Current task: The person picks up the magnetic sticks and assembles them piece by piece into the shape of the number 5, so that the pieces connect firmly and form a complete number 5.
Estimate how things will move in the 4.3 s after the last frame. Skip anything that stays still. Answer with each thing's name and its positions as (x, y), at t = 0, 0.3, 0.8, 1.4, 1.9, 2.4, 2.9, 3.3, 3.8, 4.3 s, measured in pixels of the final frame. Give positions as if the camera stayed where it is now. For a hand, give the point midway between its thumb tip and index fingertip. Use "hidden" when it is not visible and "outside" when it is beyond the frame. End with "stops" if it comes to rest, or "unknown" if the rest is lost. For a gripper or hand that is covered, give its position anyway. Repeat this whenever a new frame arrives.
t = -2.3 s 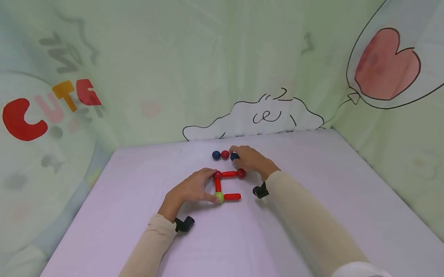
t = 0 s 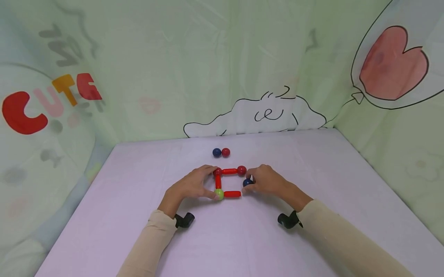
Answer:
yellow-green magnetic stick: (268, 182) (268, 182) (268, 182) (268, 182) (268, 182) (268, 182) (266, 178) (266, 181) (263, 185) (250, 195)
assembly of red magnetic sticks and balls: (226, 194) (226, 194) (226, 194) (227, 192) (226, 185) stops
right hand: (256, 186) (256, 191) (253, 195) (253, 193) (255, 183) (275, 169) (275, 176) (275, 180) (270, 180) (258, 189)

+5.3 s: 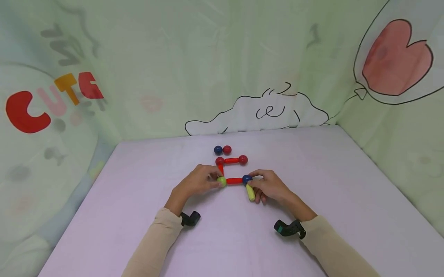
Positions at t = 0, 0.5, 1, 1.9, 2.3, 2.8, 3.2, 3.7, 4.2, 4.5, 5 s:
dark blue magnetic ball: (218, 150) (218, 150) (218, 150) (213, 152) (213, 155) (216, 161) (212, 164) (212, 170) (217, 178) (226, 188) (243, 205)
left hand: (232, 183) (227, 171) (226, 149) (226, 154) (226, 158) (230, 163) (228, 167) (229, 172) (232, 179) (240, 190) (255, 207)

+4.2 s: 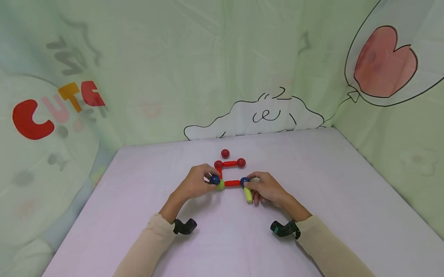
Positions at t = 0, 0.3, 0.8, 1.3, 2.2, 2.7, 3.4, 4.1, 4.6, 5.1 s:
dark blue magnetic ball: (215, 180) (223, 190) (240, 206) (248, 205) stops
left hand: (230, 181) (237, 191) (252, 208) (258, 207) (261, 208) (261, 208) (250, 187) (236, 155) stops

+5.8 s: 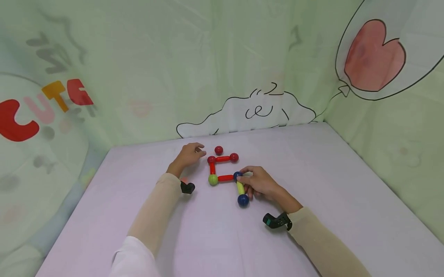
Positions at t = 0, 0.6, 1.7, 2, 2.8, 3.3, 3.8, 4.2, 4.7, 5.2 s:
peach magnetic stick: (185, 181) (185, 181) (197, 185) (205, 182) (227, 198) (232, 201) (233, 201) (231, 203) stops
left hand: (216, 151) (201, 169) (208, 187) (218, 185) (240, 199) (243, 202) (246, 203) (243, 198) (228, 158) (230, 148)

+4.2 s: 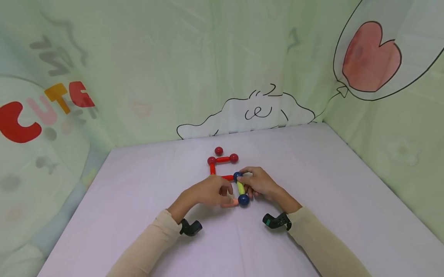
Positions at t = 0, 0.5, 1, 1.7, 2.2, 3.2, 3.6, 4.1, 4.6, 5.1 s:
red magnetic ball: (219, 151) (219, 151) (219, 151) (218, 150) (212, 147) (206, 160) (208, 169) (215, 188) (216, 194) (215, 201)
left hand: (242, 198) (228, 159) (229, 149) (231, 152) (226, 147) (220, 159) (221, 169) (227, 186) (230, 193) (230, 202)

